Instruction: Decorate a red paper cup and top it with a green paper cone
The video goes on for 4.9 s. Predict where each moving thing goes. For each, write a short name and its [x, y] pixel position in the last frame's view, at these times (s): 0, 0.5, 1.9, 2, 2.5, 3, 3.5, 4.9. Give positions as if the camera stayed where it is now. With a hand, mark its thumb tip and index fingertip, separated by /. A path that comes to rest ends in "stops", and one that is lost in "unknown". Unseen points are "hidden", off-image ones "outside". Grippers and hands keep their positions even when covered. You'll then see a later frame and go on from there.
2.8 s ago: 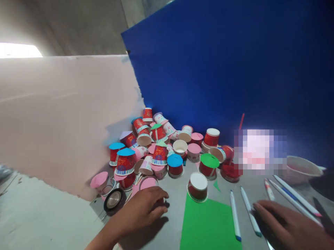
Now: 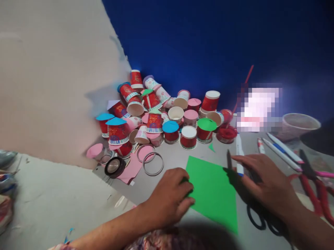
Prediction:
white marker with blue tip: [240, 156] [243, 157] [231, 181] [230, 181] [230, 182] [229, 182] [227, 181] [232, 182]
thin metal ring: [153, 164] [156, 160] [196, 170] [197, 170] [197, 169] stops
left hand: [192, 197]/[192, 189] [157, 173]/[158, 174] [185, 184]/[190, 186] [188, 184]/[192, 184] [188, 181]/[192, 181] [188, 177]/[187, 177] [188, 177]/[188, 176] [195, 187]/[199, 186]
right hand: [242, 169]/[233, 158] [242, 165]/[234, 155] [240, 200]/[215, 184] [239, 199]/[214, 184] [235, 194]/[216, 187] [238, 195]/[215, 185] [229, 191]/[214, 184] [237, 198]/[216, 187]

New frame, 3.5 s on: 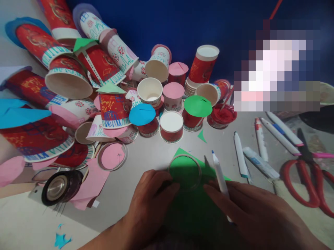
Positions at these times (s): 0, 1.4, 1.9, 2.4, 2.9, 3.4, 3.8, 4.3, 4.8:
white marker with blue tip: [221, 182] [226, 183] [224, 185] [221, 183] [221, 182] [269, 170] [251, 170] [221, 183] [194, 182]
left hand: [173, 185]/[173, 183] [182, 203]/[188, 200] [182, 206]/[189, 198] [180, 203]/[188, 197] [181, 202]/[188, 195] [181, 201]/[187, 195] [183, 209]/[184, 194] [186, 214]/[184, 194] [183, 211]/[185, 196]
right hand: [225, 199]/[205, 189] [233, 205]/[207, 191] [237, 206]/[207, 192] [238, 205]/[205, 191] [234, 204]/[206, 190] [277, 164]/[251, 162] [260, 169]/[246, 164] [218, 183]/[213, 178] [190, 182]/[185, 179]

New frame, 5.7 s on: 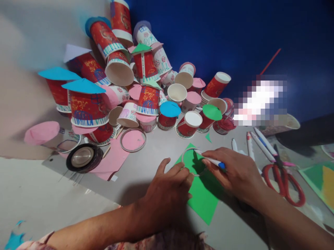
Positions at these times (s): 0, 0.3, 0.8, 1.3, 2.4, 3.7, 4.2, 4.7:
green paper sheet: [201, 187] [201, 187] [201, 187] [201, 187] [201, 187] [207, 173] [229, 167] [207, 175]
white marker with blue tip: [210, 159] [215, 161] [206, 160] [202, 151] [233, 151] [231, 161] stops
thin metal ring: [194, 162] [194, 162] [194, 162] [195, 162] [166, 152] hidden hidden [173, 142]
black-handled scissors: [245, 194] [245, 194] [245, 194] [245, 194] hidden [244, 181] [249, 179] [256, 176]
left hand: [189, 193]/[193, 180] [189, 193]/[193, 182] [189, 192]/[191, 185] [187, 191]/[193, 180] [171, 164]/[175, 143] [199, 164]/[187, 143] [211, 161]/[215, 141] [200, 169]/[216, 149]
right hand: [206, 160]/[203, 156] [209, 159]/[211, 161] [200, 155]/[205, 164] [199, 146]/[197, 148] [231, 164]/[227, 158] [248, 186]/[257, 192] unknown

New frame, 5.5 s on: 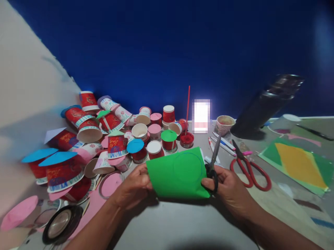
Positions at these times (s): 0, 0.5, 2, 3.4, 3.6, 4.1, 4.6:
green paper sheet: [178, 176] [168, 184] [169, 179] [162, 182] [162, 183] [161, 185] [158, 186]
black-handled scissors: [212, 169] [204, 175] [202, 182] [202, 187] [202, 187] [203, 189] [205, 191]
left hand: [157, 178]/[170, 166] [155, 172]/[158, 160] [157, 175]/[155, 164] [153, 174]/[150, 160] [154, 176]/[152, 161] [154, 177]/[154, 156] [152, 179]/[153, 154]
right hand: [199, 180]/[196, 175] [210, 180]/[203, 193] [205, 194]/[206, 203] [200, 202]/[209, 207] [201, 205]/[209, 208] [202, 209]/[213, 210] [205, 207]/[217, 212]

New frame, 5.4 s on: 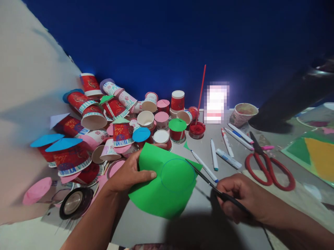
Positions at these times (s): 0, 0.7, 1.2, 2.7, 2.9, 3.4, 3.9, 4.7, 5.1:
green paper sheet: [165, 181] [162, 183] [160, 187] hidden [171, 150] [168, 151] [173, 152] [172, 152] [170, 153]
black-handled scissors: [215, 190] [216, 193] [216, 197] [226, 182] [221, 174] [213, 182] stops
left hand: [159, 174]/[163, 148] [159, 177]/[166, 150] [160, 183]/[169, 154] unknown
right hand: [217, 210]/[227, 211] [213, 210]/[229, 213] [214, 212]/[232, 217] [240, 195]/[230, 202] [228, 183]/[222, 194] [218, 195]/[214, 204] [217, 195]/[214, 200] [216, 197]/[218, 202] [221, 197]/[218, 203]

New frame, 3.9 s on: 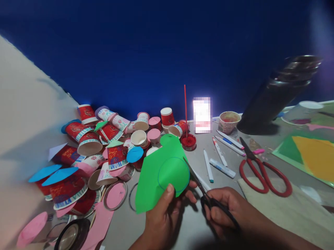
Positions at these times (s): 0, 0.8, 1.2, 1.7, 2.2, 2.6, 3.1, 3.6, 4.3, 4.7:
black-handled scissors: [206, 196] [206, 197] [206, 198] [206, 201] [207, 201] [207, 202] [208, 202] [208, 203] stops
left hand: [174, 181]/[188, 187] [173, 184]/[188, 187] [170, 186]/[185, 187] [163, 180]/[171, 179] [163, 180]/[172, 180] [166, 180]/[176, 182] [165, 181]/[174, 183] [167, 183]/[177, 189] [152, 177]/[149, 160] [155, 175]/[151, 159]
right hand: [206, 215]/[211, 220] [206, 216]/[215, 221] [210, 217]/[215, 222] [203, 221]/[216, 224] [204, 223]/[218, 224] [208, 224]/[218, 227] [211, 224]/[220, 226] [209, 229]/[221, 229] [206, 228]/[220, 227] [205, 229]/[220, 229]

